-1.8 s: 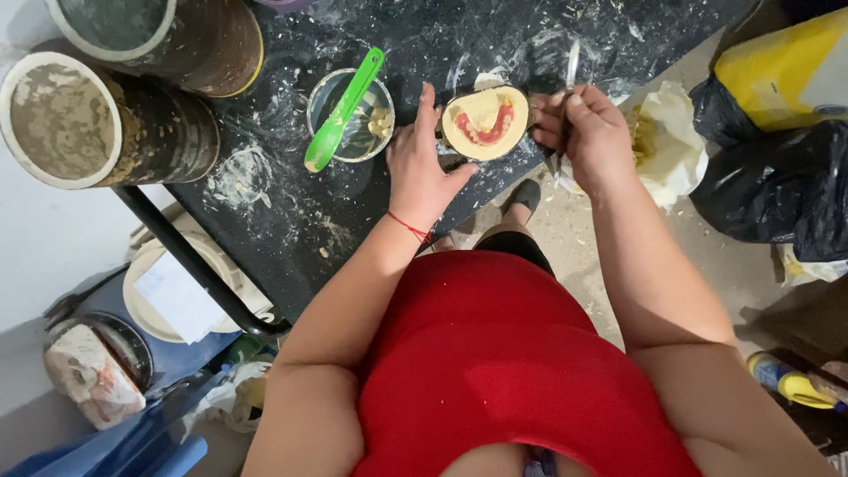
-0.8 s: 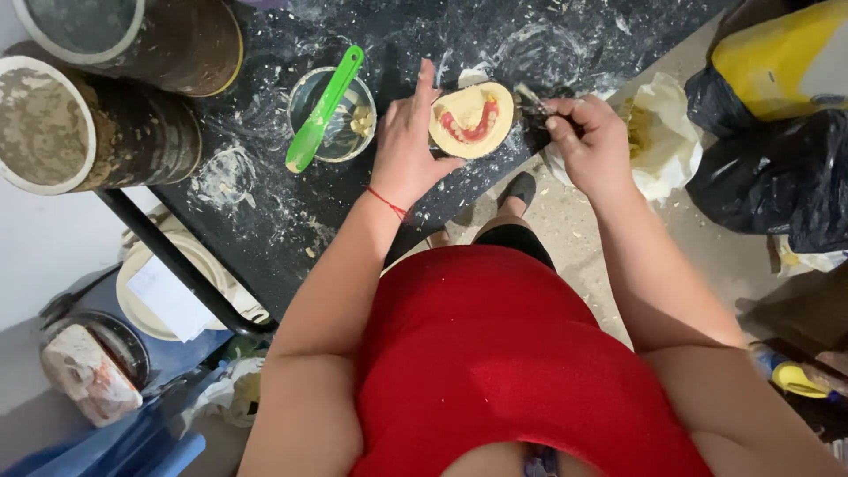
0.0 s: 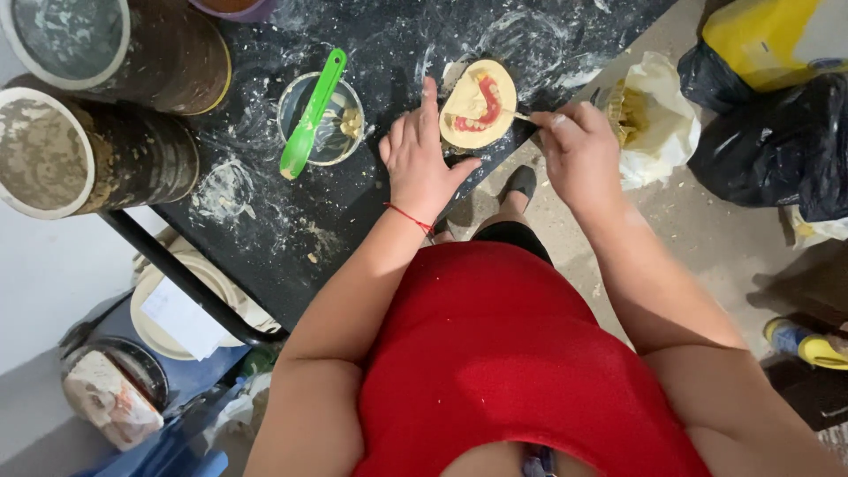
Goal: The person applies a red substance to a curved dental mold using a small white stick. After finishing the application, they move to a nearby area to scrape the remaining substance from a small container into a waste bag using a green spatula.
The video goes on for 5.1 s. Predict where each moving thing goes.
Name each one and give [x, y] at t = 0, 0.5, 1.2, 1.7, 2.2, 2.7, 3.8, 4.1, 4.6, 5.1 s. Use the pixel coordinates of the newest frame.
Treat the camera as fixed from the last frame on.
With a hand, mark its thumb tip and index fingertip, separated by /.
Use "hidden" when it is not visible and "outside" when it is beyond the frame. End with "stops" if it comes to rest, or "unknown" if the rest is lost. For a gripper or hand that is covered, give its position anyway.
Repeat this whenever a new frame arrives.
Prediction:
dental mold with red wax teeth: [477, 105] [476, 104] [476, 104] [476, 104] [476, 104] [490, 94] outside outside outside outside
thin white-tipped sculpting tool: [533, 119] [513, 143] hidden hidden [595, 46] [553, 1] [576, 13] stops
left hand: [480, 163]/[427, 83] [468, 186]/[417, 97] [368, 141]/[284, 70] [376, 138]/[278, 68] [457, 185]/[409, 126] [523, 131]/[470, 35] outside outside outside outside
right hand: [547, 124]/[536, 114] [527, 154]/[517, 142] [384, 146]/[386, 142] [479, 98]/[472, 91] [597, 72]/[604, 52] outside outside outside outside outside

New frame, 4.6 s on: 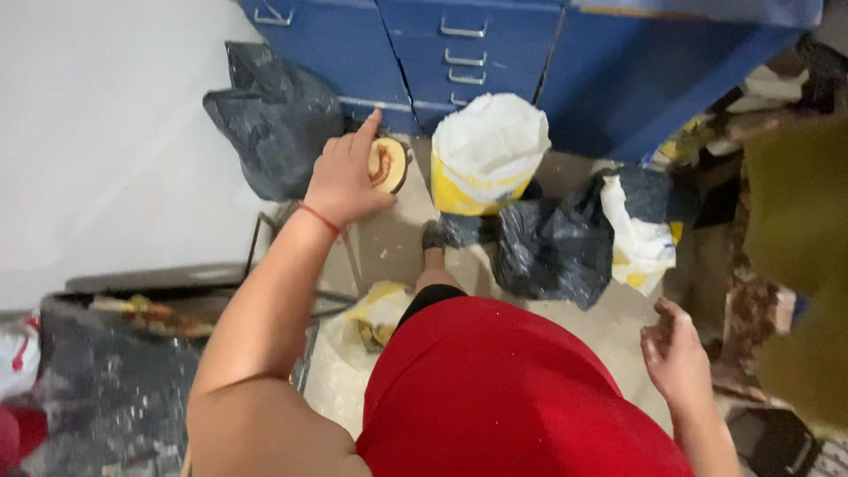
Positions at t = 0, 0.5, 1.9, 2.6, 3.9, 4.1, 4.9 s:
dental mold with red wax teeth: [386, 166] outside hidden hidden hidden hidden hidden
left hand: [389, 199]/[375, 114] outside [377, 329]/[369, 317] outside outside outside outside
right hand: [648, 339]/[659, 306] [542, 163]/[555, 137] [607, 233]/[641, 241] [507, 351]/[487, 321] outside outside outside

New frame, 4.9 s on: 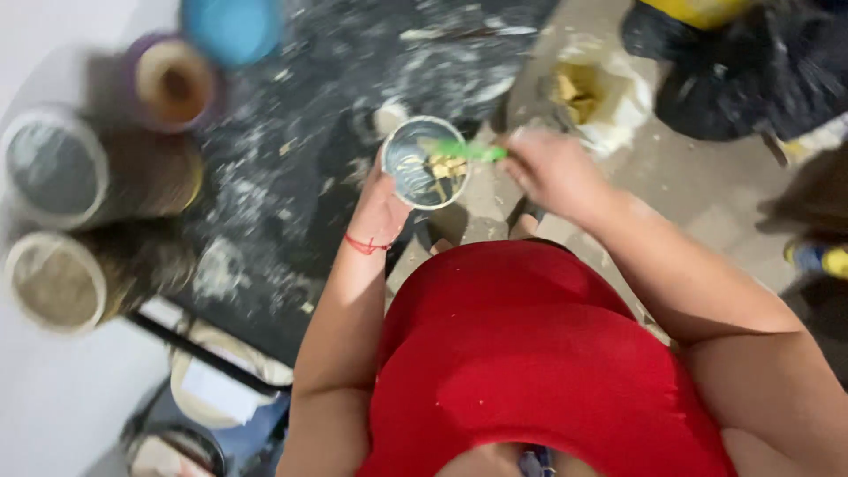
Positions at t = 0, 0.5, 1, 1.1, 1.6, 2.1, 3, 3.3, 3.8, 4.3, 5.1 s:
green spatula: [482, 152] [743, 61] outside outside outside [817, 31] outside outside outside outside outside
small gray mixing bowl: [427, 163] [727, 74] [797, 23] outside outside outside outside outside outside outside outside
left hand: [402, 171]/[404, 130] [728, 55]/[733, 19] outside outside outside outside outside outside outside outside outside
right hand: [502, 165]/[506, 153] [749, 90]/[751, 65] [825, 114]/[781, 111] outside outside [787, 72]/[742, 70] outside [821, 13]/[809, 7] outside outside outside

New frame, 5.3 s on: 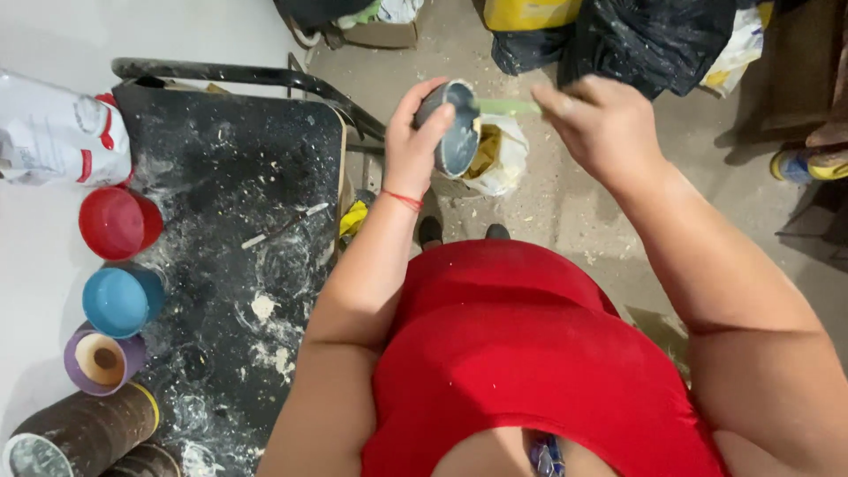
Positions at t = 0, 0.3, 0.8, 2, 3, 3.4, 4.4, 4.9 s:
green spatula: [521, 106] [468, 174] [475, 139] [449, 175] [462, 179] [508, 112] [488, 133] [488, 148]
small gray mixing bowl: [450, 129] [429, 121] [376, 128] [441, 148] [439, 138] [450, 144] [441, 135] [390, 134]
left hand: [450, 109]/[447, 84] [418, 118]/[411, 83] [341, 111]/[354, 117] [432, 113]/[432, 99] [429, 127]/[436, 92] [410, 101]/[446, 104] [443, 116]/[444, 88] [361, 134]/[353, 103]
right hand: [543, 107]/[536, 92] [478, 194]/[479, 182] [508, 146]/[505, 140] [491, 182]/[473, 174] [477, 197]/[468, 178] [530, 119]/[516, 105] [518, 153]/[503, 120] [512, 170]/[501, 171]

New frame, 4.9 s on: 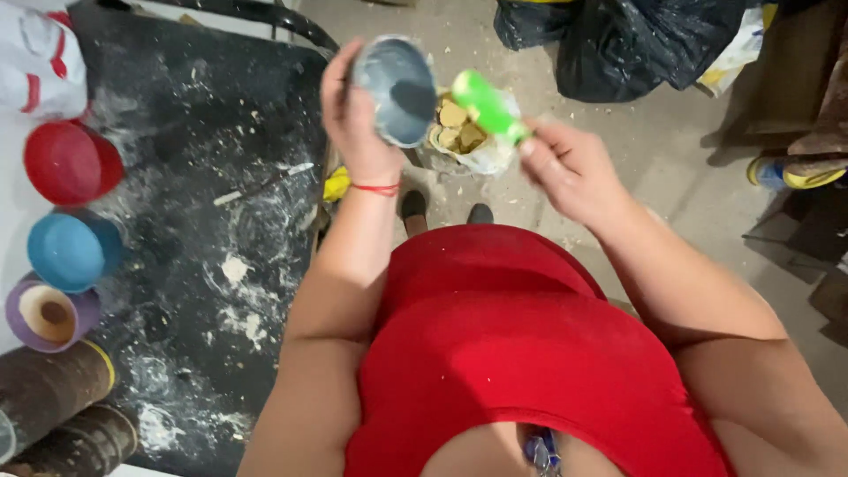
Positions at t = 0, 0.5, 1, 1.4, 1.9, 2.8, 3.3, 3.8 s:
green spatula: [501, 118] [485, 98] [379, 222] [281, 349] [149, 474] [169, 461] stops
small gray mixing bowl: [394, 91] [379, 178] [366, 264] [244, 361] [177, 414] [167, 450] stops
left hand: [363, 88]/[355, 52] [335, 173]/[347, 156] [361, 291]/[338, 267] [266, 386]/[244, 375] [193, 437]/[185, 422] [284, 379]/[279, 347] [307, 334]/[290, 302] [259, 361]/[236, 342]
right hand: [521, 145]/[508, 146] [508, 112]/[501, 110] [401, 218]/[398, 225] [314, 328]/[310, 331] [183, 442]/[167, 447] [360, 343]/[330, 339] [271, 409]/[235, 373] [367, 245]/[387, 239]

